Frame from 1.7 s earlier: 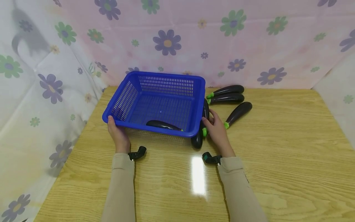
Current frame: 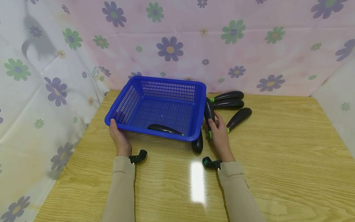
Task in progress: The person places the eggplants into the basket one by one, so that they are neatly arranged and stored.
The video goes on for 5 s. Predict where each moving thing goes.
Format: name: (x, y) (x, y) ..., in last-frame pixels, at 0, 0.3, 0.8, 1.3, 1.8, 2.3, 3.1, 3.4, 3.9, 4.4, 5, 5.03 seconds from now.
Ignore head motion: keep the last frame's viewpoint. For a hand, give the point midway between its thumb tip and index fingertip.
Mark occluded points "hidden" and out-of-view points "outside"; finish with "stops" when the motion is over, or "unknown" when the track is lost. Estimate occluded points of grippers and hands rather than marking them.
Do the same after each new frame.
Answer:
dark purple eggplant: (209, 115) (211, 113) (211, 113) (210, 113) (210, 113) (211, 111) (214, 111) (215, 111) (215, 110) (212, 112) stops
right hand: (215, 115) (217, 114) (217, 114) (216, 114) (215, 113) (218, 113) (221, 113) (222, 113) (223, 113) (219, 114) (216, 114) (216, 114)

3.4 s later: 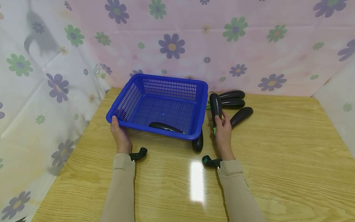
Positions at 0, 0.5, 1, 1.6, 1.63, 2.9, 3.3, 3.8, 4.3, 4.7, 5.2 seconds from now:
right hand: (223, 112) (224, 112) (220, 113) (217, 113) stops

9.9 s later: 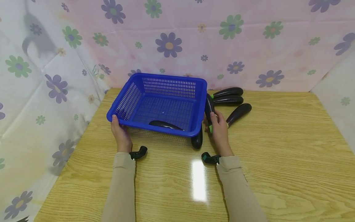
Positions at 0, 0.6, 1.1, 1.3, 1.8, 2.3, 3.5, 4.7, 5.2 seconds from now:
dark purple eggplant: (210, 109) (210, 109) (208, 110) (209, 110) (210, 109) (217, 103) (199, 101) (174, 118) (174, 118)
right hand: (216, 111) (216, 111) (213, 111) (214, 111) (214, 110) (223, 108) (213, 106) (215, 109) (230, 106)

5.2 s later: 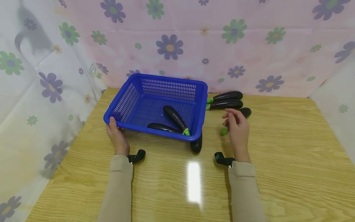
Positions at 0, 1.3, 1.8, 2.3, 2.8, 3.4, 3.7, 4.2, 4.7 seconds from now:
dark purple eggplant: (238, 118) (236, 118) (237, 118) (241, 118) (243, 114) (221, 107) (213, 107) (207, 105) (201, 104)
right hand: (232, 111) (239, 117) (243, 118) (252, 119) (255, 117) (235, 118) (226, 116) (224, 116) (216, 117)

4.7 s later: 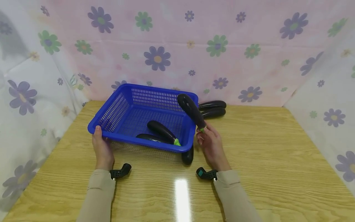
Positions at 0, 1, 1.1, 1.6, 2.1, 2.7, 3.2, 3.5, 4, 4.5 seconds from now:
dark purple eggplant: (192, 111) (183, 110) (183, 110) (177, 111) (176, 112) (175, 122) stops
right hand: (206, 124) (200, 121) (199, 120) (196, 122) (196, 123) (195, 123) (195, 123) (195, 123) (201, 121) (195, 131)

